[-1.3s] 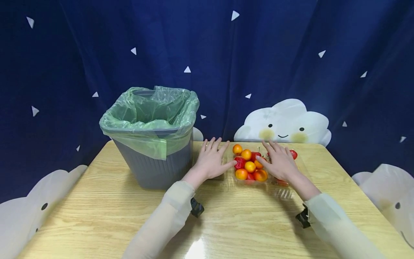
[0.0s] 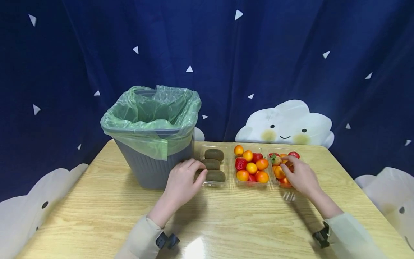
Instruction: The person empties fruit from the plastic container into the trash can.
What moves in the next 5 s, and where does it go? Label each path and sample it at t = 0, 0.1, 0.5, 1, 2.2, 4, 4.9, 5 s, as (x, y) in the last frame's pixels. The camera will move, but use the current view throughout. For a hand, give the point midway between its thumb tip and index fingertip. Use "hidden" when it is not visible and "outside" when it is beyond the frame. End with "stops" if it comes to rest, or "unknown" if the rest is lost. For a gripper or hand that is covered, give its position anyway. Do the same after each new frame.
clear plastic fruit container: (287, 169) (287, 169) (287, 169) (287, 169) (287, 169) (287, 169) (293, 161) (293, 158)
left hand: (207, 169) (203, 170) (182, 167) (143, 159) (109, 116) (116, 116) stops
right hand: (283, 162) (285, 162) (296, 162) (308, 162) (308, 170) (299, 175) (306, 165) (306, 162)

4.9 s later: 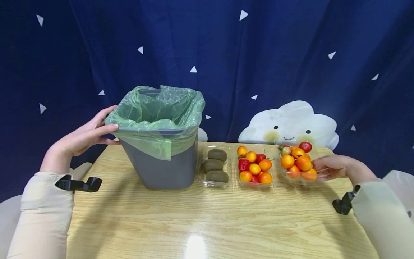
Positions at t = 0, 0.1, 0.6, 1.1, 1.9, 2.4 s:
clear plastic fruit container: (297, 162) (297, 160) (290, 146) (278, 134) (258, 112) hidden
right hand: (310, 166) (310, 164) (304, 151) (294, 139) (273, 114) unknown

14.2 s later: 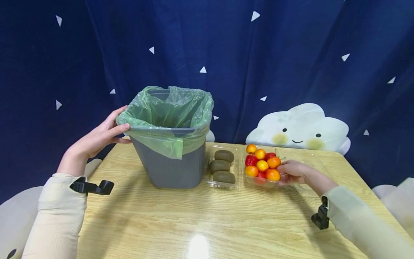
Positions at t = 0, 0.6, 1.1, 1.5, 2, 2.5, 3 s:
clear plastic fruit container: (263, 165) (265, 153) (265, 142) (263, 135) (259, 124) (251, 111) (238, 99)
right hand: (275, 171) (280, 158) (281, 147) (279, 140) (273, 126) (266, 110) (254, 97)

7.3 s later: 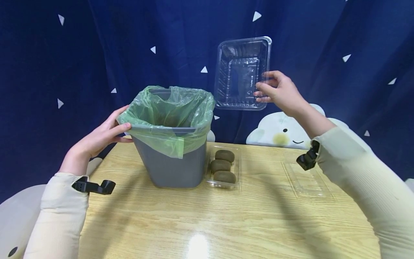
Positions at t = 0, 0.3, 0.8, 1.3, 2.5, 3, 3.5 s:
clear plastic fruit container: (243, 74) (252, 85) (260, 101) (266, 121) (262, 166) (266, 173) (267, 174)
right hand: (261, 80) (270, 91) (279, 107) (282, 123) (277, 160) (283, 169) (279, 157)

